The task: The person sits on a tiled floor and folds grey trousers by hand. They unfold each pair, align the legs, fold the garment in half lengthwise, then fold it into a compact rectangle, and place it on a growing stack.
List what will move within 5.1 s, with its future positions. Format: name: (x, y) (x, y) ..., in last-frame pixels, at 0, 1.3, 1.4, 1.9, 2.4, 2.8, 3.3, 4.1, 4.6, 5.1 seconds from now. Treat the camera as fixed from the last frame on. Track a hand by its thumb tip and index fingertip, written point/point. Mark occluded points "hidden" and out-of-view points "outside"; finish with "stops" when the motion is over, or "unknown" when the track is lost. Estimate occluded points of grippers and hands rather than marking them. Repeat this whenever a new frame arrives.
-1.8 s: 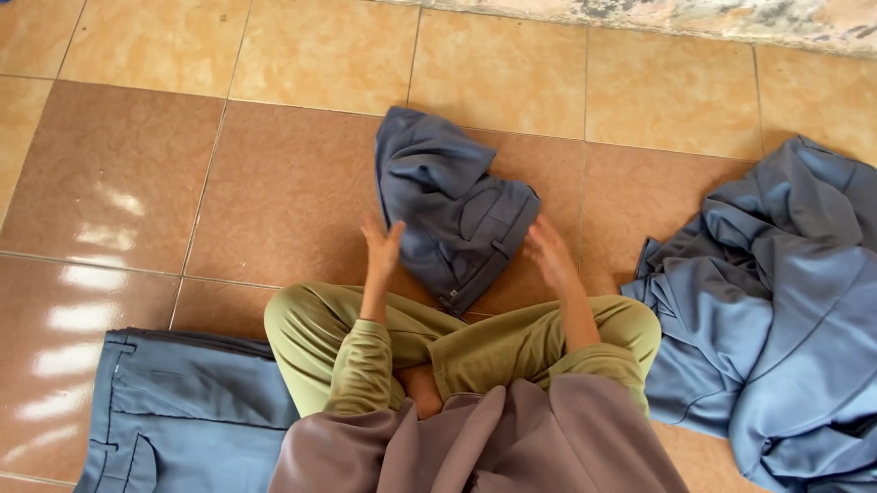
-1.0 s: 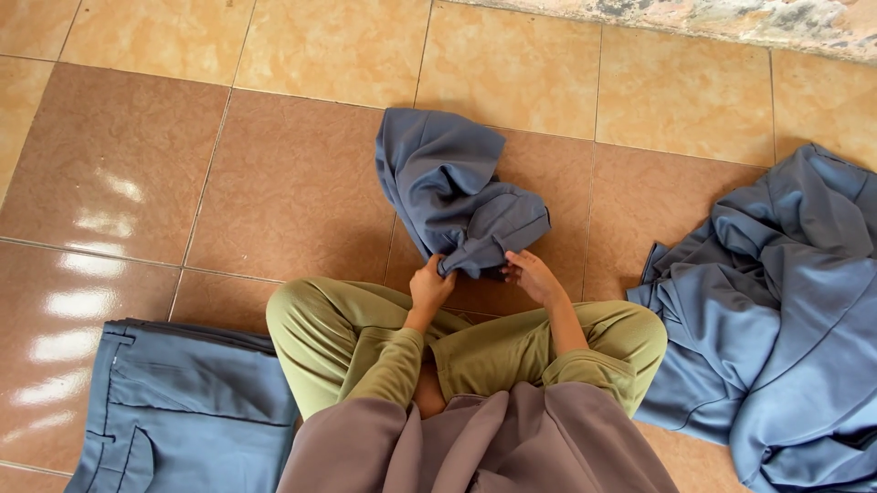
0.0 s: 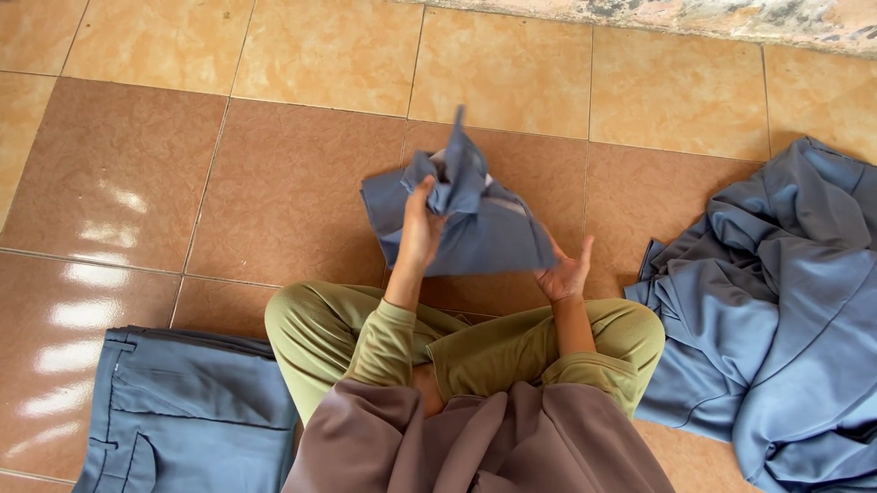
grey trousers: (459, 212) (447, 208) (449, 209) (481, 235) (461, 237) (458, 237) (473, 247) (484, 233) (466, 237) (465, 236)
left hand: (434, 174)/(442, 170) (395, 229)/(396, 234) (415, 238)/(413, 233) (467, 278)/(461, 287) (378, 259)/(358, 256) (389, 253)/(357, 251) (402, 260)/(377, 246) (384, 226)/(387, 209) (385, 220)/(388, 228) (383, 229)/(373, 234)
right hand: (596, 237)/(541, 225) (516, 238)/(509, 228) (518, 236)/(511, 226) (515, 238)/(527, 226) (499, 230)/(508, 230) (474, 198)/(503, 172) (509, 256)/(516, 251) (556, 210)/(555, 194) (535, 218)/(541, 223) (536, 235)/(533, 233)

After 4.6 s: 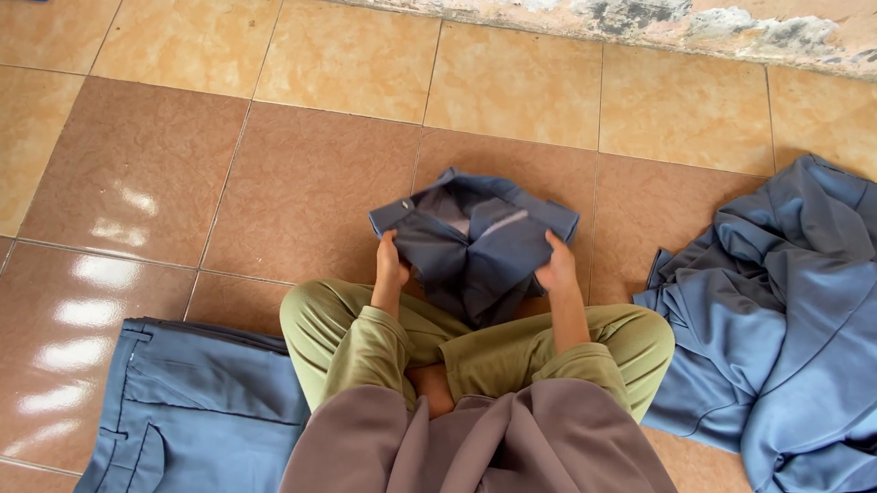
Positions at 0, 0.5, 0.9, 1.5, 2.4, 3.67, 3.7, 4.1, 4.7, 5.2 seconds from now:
grey trousers: (476, 244) (474, 243) (474, 228) (480, 237) (451, 204) (482, 196) (483, 196) (482, 196) (402, 196) (404, 197)
left hand: (398, 224)/(399, 233) (395, 233)/(384, 239) (391, 199)/(405, 199) (459, 201)/(434, 192) (359, 186)/(349, 166) (435, 241)/(430, 223) (447, 250)/(442, 231) (441, 253)/(440, 244) (330, 240)/(320, 233) (425, 261)/(427, 236)
right hand: (544, 226)/(549, 231) (543, 244)/(541, 242) (557, 198)/(545, 194) (431, 233)/(438, 198) (489, 284)/(491, 271) (536, 278)/(539, 250) (535, 279)/(541, 250) (548, 263)/(586, 248) (566, 252)/(595, 258) (564, 255)/(584, 259)

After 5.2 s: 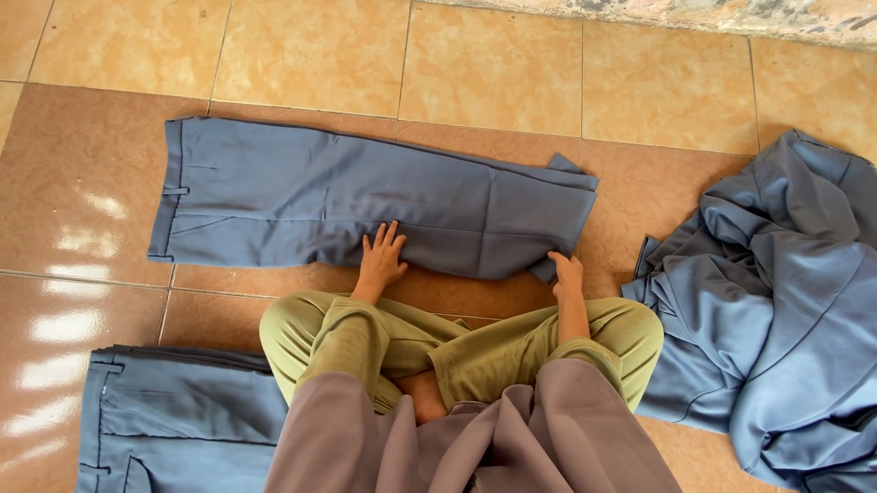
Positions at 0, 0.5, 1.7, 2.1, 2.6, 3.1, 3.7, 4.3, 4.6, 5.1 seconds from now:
grey trousers: (377, 200) (373, 198) (338, 204) stops
left hand: (403, 266)/(404, 239) (398, 264)/(391, 253) (403, 269)/(413, 239) (404, 269)/(413, 239) (405, 270)/(413, 239) (388, 265)/(411, 238) (326, 252)/(321, 220) (375, 276)/(369, 229) (383, 271)/(367, 226) (358, 257)/(353, 222)
right hand: (547, 251)/(567, 252) (564, 226)/(560, 215) (507, 245)/(540, 227) (513, 247)/(517, 247) (524, 249)/(533, 241) (522, 247)/(527, 241) (540, 265)/(547, 259) (515, 242)/(540, 246) (528, 200)/(553, 199) (550, 242)/(556, 239)

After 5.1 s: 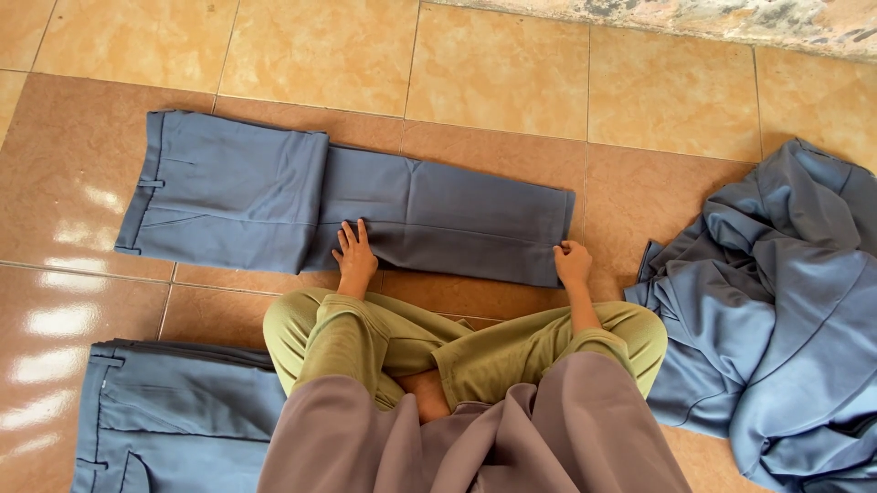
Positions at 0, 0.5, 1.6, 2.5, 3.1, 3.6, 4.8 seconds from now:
grey trousers: (345, 200) (347, 200) (348, 202) (375, 204) (403, 206) (368, 206) (328, 204)
left hand: (363, 256)/(359, 220) (371, 258)/(369, 221) (380, 262)/(371, 223) (405, 276)/(399, 263) (434, 275)/(433, 269) (475, 244)/(465, 246) (352, 234)/(330, 222)
right hand: (555, 245)/(562, 243) (573, 241)/(578, 241) (565, 233)/(578, 244) (616, 263)/(606, 279) (649, 248)/(659, 255) (509, 257)/(500, 235) (483, 272)/(493, 254)

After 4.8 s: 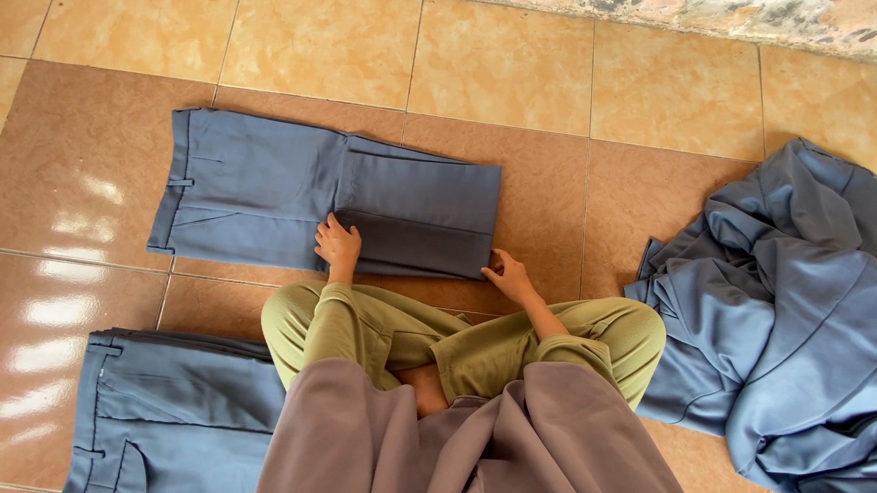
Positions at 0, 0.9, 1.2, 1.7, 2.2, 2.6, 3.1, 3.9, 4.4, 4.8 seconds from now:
grey trousers: (329, 197) (429, 202) (428, 202) (482, 217) (487, 215) (486, 215) (448, 211) (429, 208) (403, 208) (403, 207)
left hand: (353, 229)/(330, 216) (390, 237)/(366, 211) (390, 240)/(365, 212) (409, 246)/(409, 226) (414, 260)/(404, 222) (414, 260)/(407, 221) (420, 255)/(406, 221) (428, 216)/(426, 211) (313, 229)/(312, 226) (425, 288)/(411, 226)
right hand: (483, 268)/(494, 250) (584, 254)/(577, 262) (572, 257)/(574, 265) (637, 272)/(647, 282) (658, 223)/(675, 225) (636, 240)/(652, 241) (514, 243)/(509, 219) (490, 255)/(505, 228) (471, 292)/(464, 254) (474, 276)/(471, 268)

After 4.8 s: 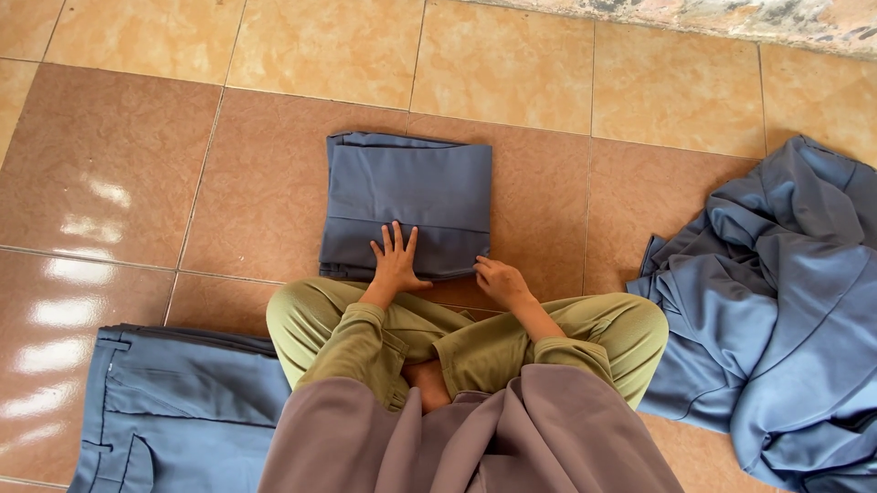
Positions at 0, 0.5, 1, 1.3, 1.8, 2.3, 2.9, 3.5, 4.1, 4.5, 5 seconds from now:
grey trousers: (407, 208) (444, 205) (422, 180) (421, 179) (445, 200) (462, 200) (465, 207) stops
left hand: (429, 288)/(416, 227) (413, 256)/(432, 233) (440, 271)/(436, 238) (435, 269)/(436, 259) (436, 285)/(435, 281) (410, 245)/(417, 236) (410, 246)/(406, 234) (423, 253)/(411, 245) (417, 238)/(409, 232) (408, 236)/(399, 232) (409, 247)/(393, 241)
right hand: (478, 276)/(475, 269) (489, 267)/(492, 271) (491, 271)/(481, 238) (492, 271)/(484, 237) (502, 271)/(490, 246) (478, 279)/(483, 264) (516, 251)/(512, 244) (507, 260)/(517, 255) (497, 255)/(506, 249) (507, 245)/(517, 236) (497, 271)/(514, 248)

